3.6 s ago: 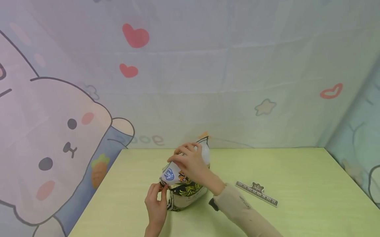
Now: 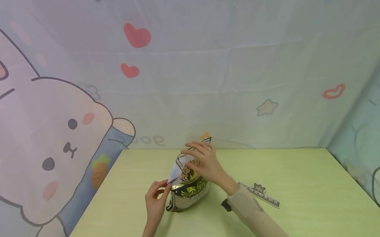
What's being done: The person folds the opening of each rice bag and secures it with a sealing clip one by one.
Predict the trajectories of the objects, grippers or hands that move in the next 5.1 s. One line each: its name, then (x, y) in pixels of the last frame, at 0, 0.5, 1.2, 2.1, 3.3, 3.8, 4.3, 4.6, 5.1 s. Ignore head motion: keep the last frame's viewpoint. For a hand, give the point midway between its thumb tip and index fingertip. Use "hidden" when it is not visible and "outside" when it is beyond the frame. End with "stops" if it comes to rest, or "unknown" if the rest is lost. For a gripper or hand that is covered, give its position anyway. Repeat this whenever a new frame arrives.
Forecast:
right hand: (183, 156) (193, 159) (205, 167) (220, 179) (241, 187) (249, 189) (253, 190) (254, 189) (256, 187)

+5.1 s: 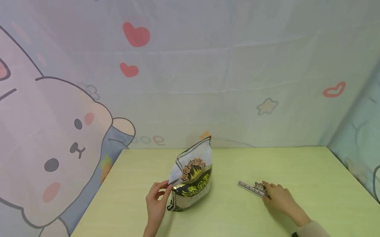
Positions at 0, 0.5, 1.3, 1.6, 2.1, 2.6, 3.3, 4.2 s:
long metal sealing clip: (259, 192) (259, 191) (258, 194) (257, 193) (257, 194) (259, 195) (259, 192) (254, 180)
right hand: (257, 186) (257, 188) (255, 186) (252, 186) (253, 186) (254, 187) (254, 188) (249, 176)

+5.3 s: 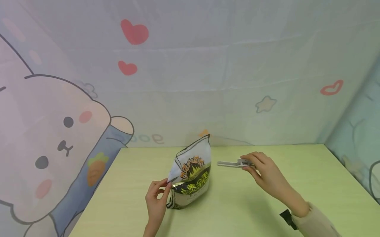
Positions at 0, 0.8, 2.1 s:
long metal sealing clip: (240, 164) (229, 154) (200, 148)
right hand: (238, 161) (227, 150) (201, 145)

